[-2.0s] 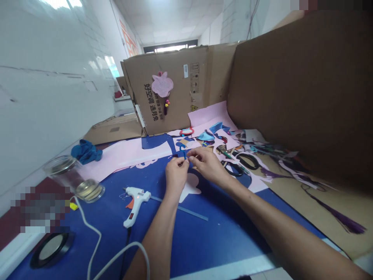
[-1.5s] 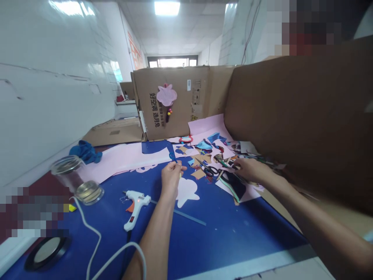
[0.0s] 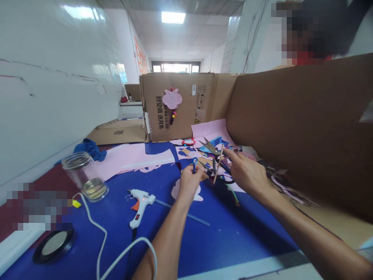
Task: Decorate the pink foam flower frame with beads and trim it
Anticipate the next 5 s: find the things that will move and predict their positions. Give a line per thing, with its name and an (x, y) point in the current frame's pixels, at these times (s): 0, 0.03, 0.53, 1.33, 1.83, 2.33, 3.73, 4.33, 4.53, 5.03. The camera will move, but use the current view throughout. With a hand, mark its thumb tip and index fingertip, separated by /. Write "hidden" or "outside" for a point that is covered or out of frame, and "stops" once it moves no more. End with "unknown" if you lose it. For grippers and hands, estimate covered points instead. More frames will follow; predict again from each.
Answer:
short blue ribbon: (195, 165) (196, 165) (196, 167) (186, 167) (172, 160) (172, 159) (184, 164) (161, 159) (164, 158) (165, 161)
large black-handled scissors: (217, 156) (216, 156) (207, 158) (200, 162) (191, 158) (198, 154) (212, 158) (199, 176) (195, 177) (192, 180)
ring-shaped pink foam offcut: (219, 163) (217, 163) (216, 162) (216, 166) (235, 179) (247, 184) stops
left hand: (205, 168)/(202, 171) (206, 168)/(203, 172) (200, 171)/(201, 175) (205, 164)/(200, 171) (192, 160)/(190, 168) (188, 154)/(191, 160) (195, 164)/(190, 165) (161, 161)/(159, 162) (163, 161)/(161, 162) (164, 161)/(162, 163)
right hand: (235, 165)/(225, 149) (233, 165)/(223, 149) (224, 164)/(214, 151) (221, 165)/(212, 156) (240, 162)/(234, 153) (196, 170)/(197, 151) (199, 166)/(201, 155) (185, 187)/(189, 182) (185, 188)/(189, 184) (184, 189)/(186, 188)

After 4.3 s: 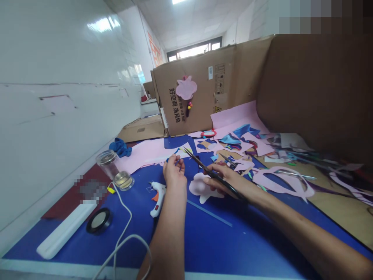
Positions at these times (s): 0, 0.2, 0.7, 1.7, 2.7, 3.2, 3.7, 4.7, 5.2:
short blue ribbon: (175, 153) (178, 152) (179, 154) (195, 160) (198, 160) (193, 159) stops
large black-handled scissors: (211, 173) (208, 173) (205, 176) (213, 168) (213, 167) (213, 169) (211, 172) (234, 161) (230, 162)
left hand: (175, 154)/(173, 156) (177, 155)/(175, 156) (178, 155)/(177, 157) (194, 157)/(192, 157) (196, 159)/(196, 157) (192, 157)/(190, 157) (191, 156)/(188, 157) (186, 158)/(185, 157) (195, 156)/(193, 157)
right hand: (199, 182)/(205, 177) (199, 184)/(204, 179) (198, 184)/(202, 182) (202, 173)/(208, 173) (202, 172)/(207, 174) (201, 174)/(207, 177) (199, 176)/(210, 184) (229, 163)/(231, 157) (232, 169)/(233, 160)

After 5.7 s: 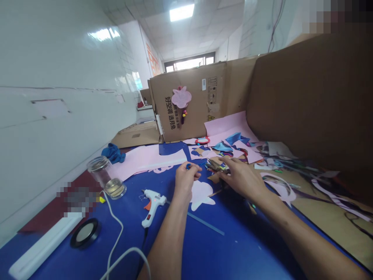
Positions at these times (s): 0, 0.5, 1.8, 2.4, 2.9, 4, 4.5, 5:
short blue ribbon: (189, 166) (200, 167) (205, 169) (211, 167) stops
large black-handled scissors: (220, 166) (243, 176) stops
left hand: (199, 167)/(197, 168) (210, 170)/(207, 171) (206, 165)/(201, 167) (213, 171)/(211, 170) (211, 168)/(208, 169) (210, 170)/(209, 170) stops
right hand: (220, 173)/(219, 162) (210, 169)/(210, 173) (210, 172)/(208, 176) (211, 166)/(215, 169) (210, 166)/(214, 168) (209, 167)/(213, 170) (209, 167)/(213, 170) (209, 172)/(212, 174)

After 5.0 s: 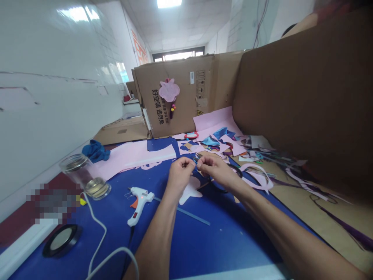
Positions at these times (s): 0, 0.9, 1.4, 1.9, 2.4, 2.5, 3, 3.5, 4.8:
short blue ribbon: (196, 163) (195, 163) (195, 162) (195, 165) (194, 165) (195, 164) (185, 163) (180, 159) (183, 160)
left hand: (195, 164)/(195, 166) (195, 163)/(194, 165) (194, 161)/(193, 164) (196, 164)/(194, 166) (196, 163)/(193, 166) (196, 163)/(194, 166) (187, 160)/(185, 161) (181, 158)/(178, 159) (185, 161)/(184, 162)
right hand: (196, 166)/(199, 169) (194, 164)/(199, 168) (194, 164)/(199, 168) (195, 164)/(199, 168) (193, 163)/(197, 168) (193, 162)/(198, 167) (185, 162)/(190, 166) (180, 158)/(183, 162) (184, 157)/(186, 162)

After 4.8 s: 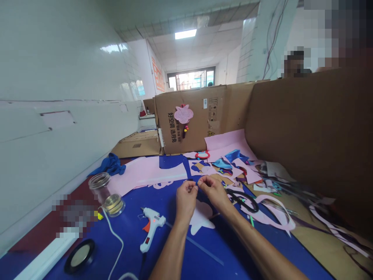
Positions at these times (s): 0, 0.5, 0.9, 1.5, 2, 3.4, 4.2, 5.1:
short blue ribbon: (197, 184) (196, 184) (195, 185) (195, 187) (195, 187) (195, 189) stops

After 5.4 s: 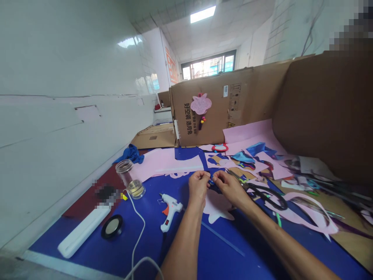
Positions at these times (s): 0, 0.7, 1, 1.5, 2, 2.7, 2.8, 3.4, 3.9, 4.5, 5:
right hand: (212, 176)/(214, 181) (213, 176)/(214, 181) (212, 176)/(214, 182) (212, 176)/(214, 182) (212, 176)/(214, 182) (212, 177)/(214, 182) (212, 177)/(214, 182) (212, 177)/(213, 182) (212, 177)/(213, 183) (212, 176)/(214, 181) (217, 178)/(212, 174)

